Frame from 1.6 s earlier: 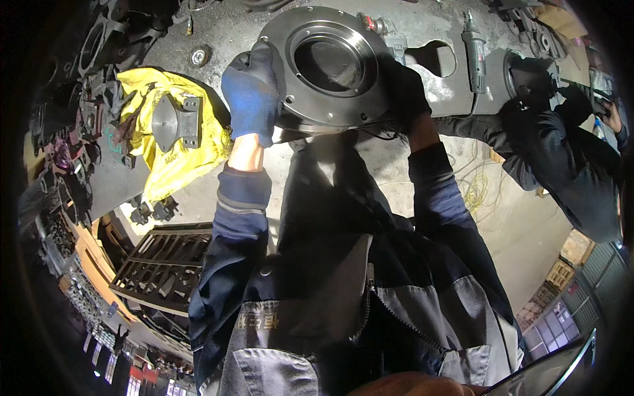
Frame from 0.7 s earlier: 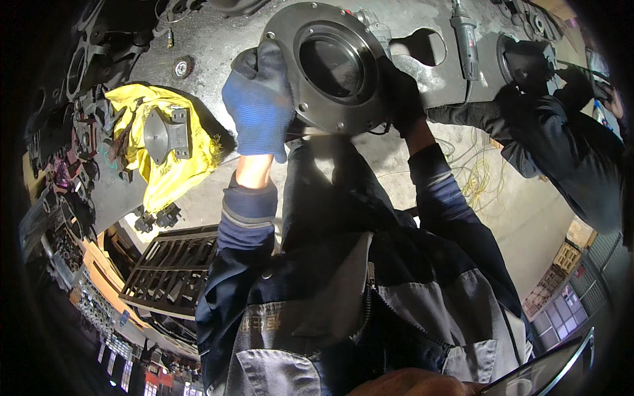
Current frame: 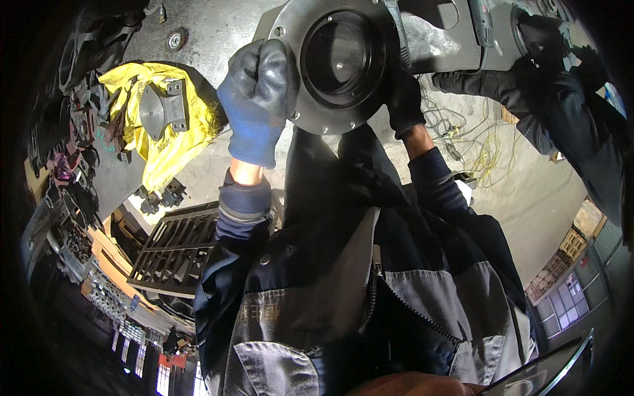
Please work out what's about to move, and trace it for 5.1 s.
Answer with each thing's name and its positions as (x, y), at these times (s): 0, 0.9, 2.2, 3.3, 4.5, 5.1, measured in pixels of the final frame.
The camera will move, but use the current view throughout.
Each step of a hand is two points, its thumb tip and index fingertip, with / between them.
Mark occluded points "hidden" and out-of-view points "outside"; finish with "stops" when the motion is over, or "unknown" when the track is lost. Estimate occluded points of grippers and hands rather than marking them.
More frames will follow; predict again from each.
metal housing with round flange: (337, 59) (298, 50) (281, 44) stops
angle grinder with red wire cup brush: (399, 35) (399, 35) (380, 14) (418, 47) (370, 67) (337, 76)
left hand: (285, 57)/(272, 50) (222, 56)/(234, 56) (298, 114)/(330, 100) (236, 179)/(121, 138) (374, 174)/(373, 150) (350, 173)/(352, 151)
right hand: (390, 69)/(381, 58) (363, 49)/(362, 40) outside (421, 58)/(411, 54) (343, 108)/(345, 84) (324, 100)/(330, 76)

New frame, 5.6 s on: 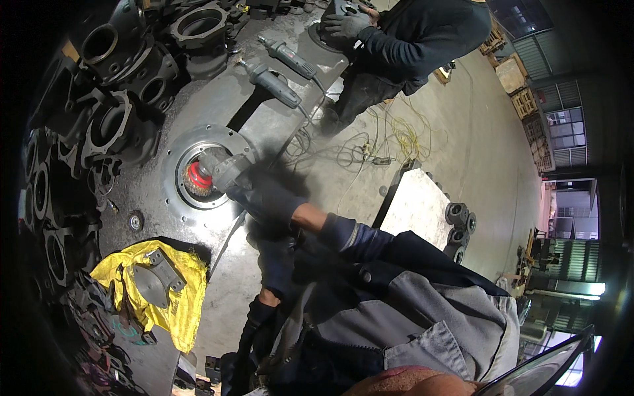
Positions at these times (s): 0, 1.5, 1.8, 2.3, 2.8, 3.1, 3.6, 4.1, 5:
angle grinder with red wire cup brush: (241, 183) (237, 187) (241, 184) (247, 162) (247, 164) (244, 170) (234, 175) (234, 175) (230, 179)
left hand: (293, 235)/(273, 220) (287, 235)/(266, 217) (293, 235)/(282, 223) (312, 208)/(297, 198) (307, 206)/(295, 196) (303, 207)/(290, 198) (302, 206)/(287, 195) (305, 202)/(283, 190) (293, 206)/(281, 196)
right hand: (230, 194)/(237, 186) (229, 201)/(237, 181) (233, 202)/(234, 179) (247, 182)/(249, 168) (248, 184)/(239, 177) (258, 192)/(250, 188) (255, 196)/(244, 187) (247, 192)/(243, 180) (248, 195)/(243, 194)

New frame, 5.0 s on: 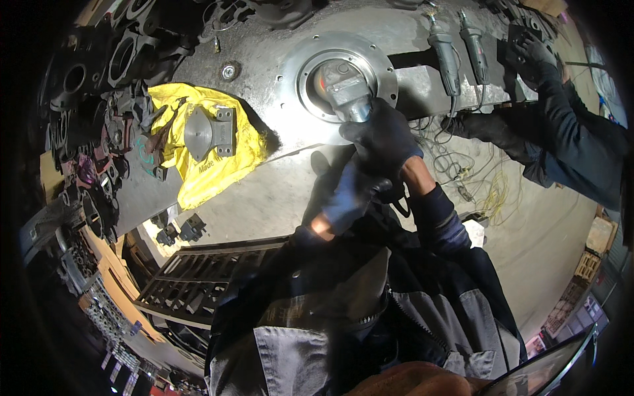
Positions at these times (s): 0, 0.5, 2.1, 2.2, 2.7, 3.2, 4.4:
angle grinder with red wire cup brush: (354, 105) (349, 109) (350, 113) (350, 114) (353, 108) (358, 106) (370, 104)
right hand: (357, 132)/(354, 127) (342, 127)/(363, 117) (343, 136)/(367, 120) (345, 136)/(369, 119) (354, 131)/(374, 112) (362, 131)/(377, 106) (383, 123)/(385, 95)

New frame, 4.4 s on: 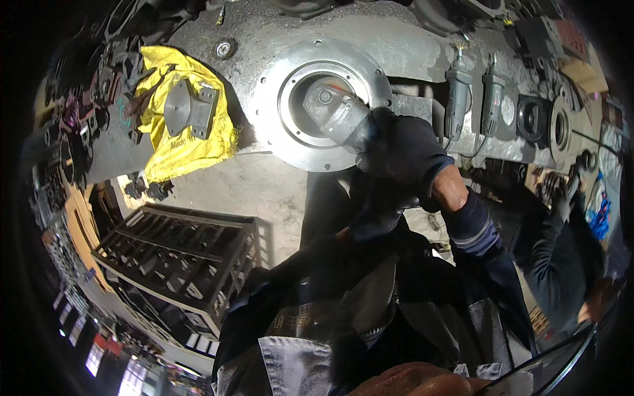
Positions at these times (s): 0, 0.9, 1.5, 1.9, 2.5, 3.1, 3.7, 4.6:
angle grinder with red wire cup brush: (357, 129) (361, 112) (359, 113) (371, 112) (365, 121) (347, 125) (342, 130) (357, 128)
left hand: (415, 194)/(416, 173) (445, 164)/(443, 146) (451, 159)/(449, 143) (455, 159)/(451, 142) (449, 186)/(450, 175) (412, 211)/(419, 201) (372, 219)/(372, 200) (408, 201)/(402, 180)
right hand: (362, 158)/(375, 125) (372, 139)/(378, 102) (383, 142)/(375, 99) (383, 146)/(370, 105) (375, 154)/(374, 122) (354, 158)/(365, 138) (335, 159)/(353, 141) (356, 156)/(369, 130)

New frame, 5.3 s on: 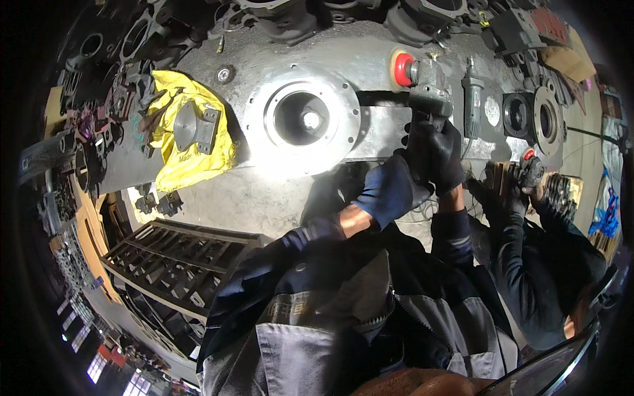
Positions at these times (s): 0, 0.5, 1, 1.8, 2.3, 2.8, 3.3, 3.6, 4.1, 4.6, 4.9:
metal housing with round flange: (302, 118) (302, 118) (302, 118) (307, 124) (320, 130) (324, 145) (322, 153) (308, 151) (276, 140) (267, 162) (267, 162)
angle grinder with red wire cup brush: (428, 109) (412, 105) (398, 96) (371, 88) stops
left hand: (427, 186)/(409, 169) (411, 170)/(399, 153) (368, 162)/(361, 140) (273, 117)/(271, 111) (286, 137)/(289, 124) (318, 176)/(309, 168) (312, 183)/(304, 180) (270, 157)/(268, 152) (244, 163)/(248, 154) (257, 185)/(265, 177) (255, 182)/(261, 175)
right hand: (417, 128)/(415, 119) (412, 115)/(400, 111) (390, 106)/(392, 105) (393, 122)/(399, 119) (416, 120)/(414, 109) (414, 147)/(419, 135) (413, 155)/(416, 146) (390, 151)/(401, 139) (321, 117)/(328, 116) (278, 143)/(291, 142) (274, 145)/(286, 142)

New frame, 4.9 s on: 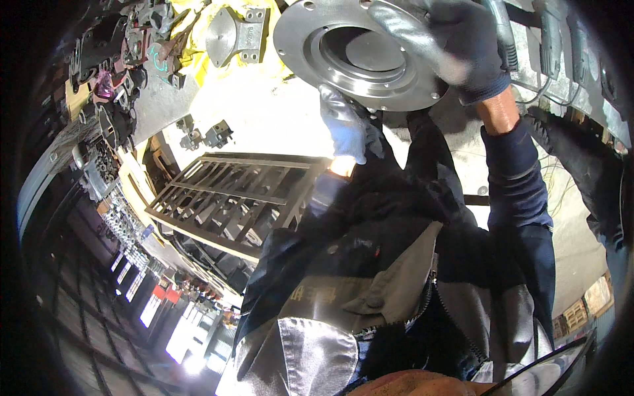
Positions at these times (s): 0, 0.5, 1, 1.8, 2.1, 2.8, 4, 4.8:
metal housing with round flange: (362, 53) (368, 23) outside (407, 54) (421, 58) outside outside outside
angle grinder with red wire cup brush: (503, 35) (503, 35) (503, 35) (503, 35) (503, 35) (503, 35) outside (563, 72)
left hand: (331, 91)/(337, 82) (425, 90)/(385, 44) (435, 61)/(421, 20) (424, 85)/(396, 52) (432, 85)/(404, 66) outside (444, 35)/outside (558, 143)/(543, 114)
right hand: (391, 17)/(405, 17) outside outside (471, 92)/(455, 78) (495, 102)/(482, 85) (470, 7)/outside (478, 16)/(492, 11) (548, 83)/(541, 78)

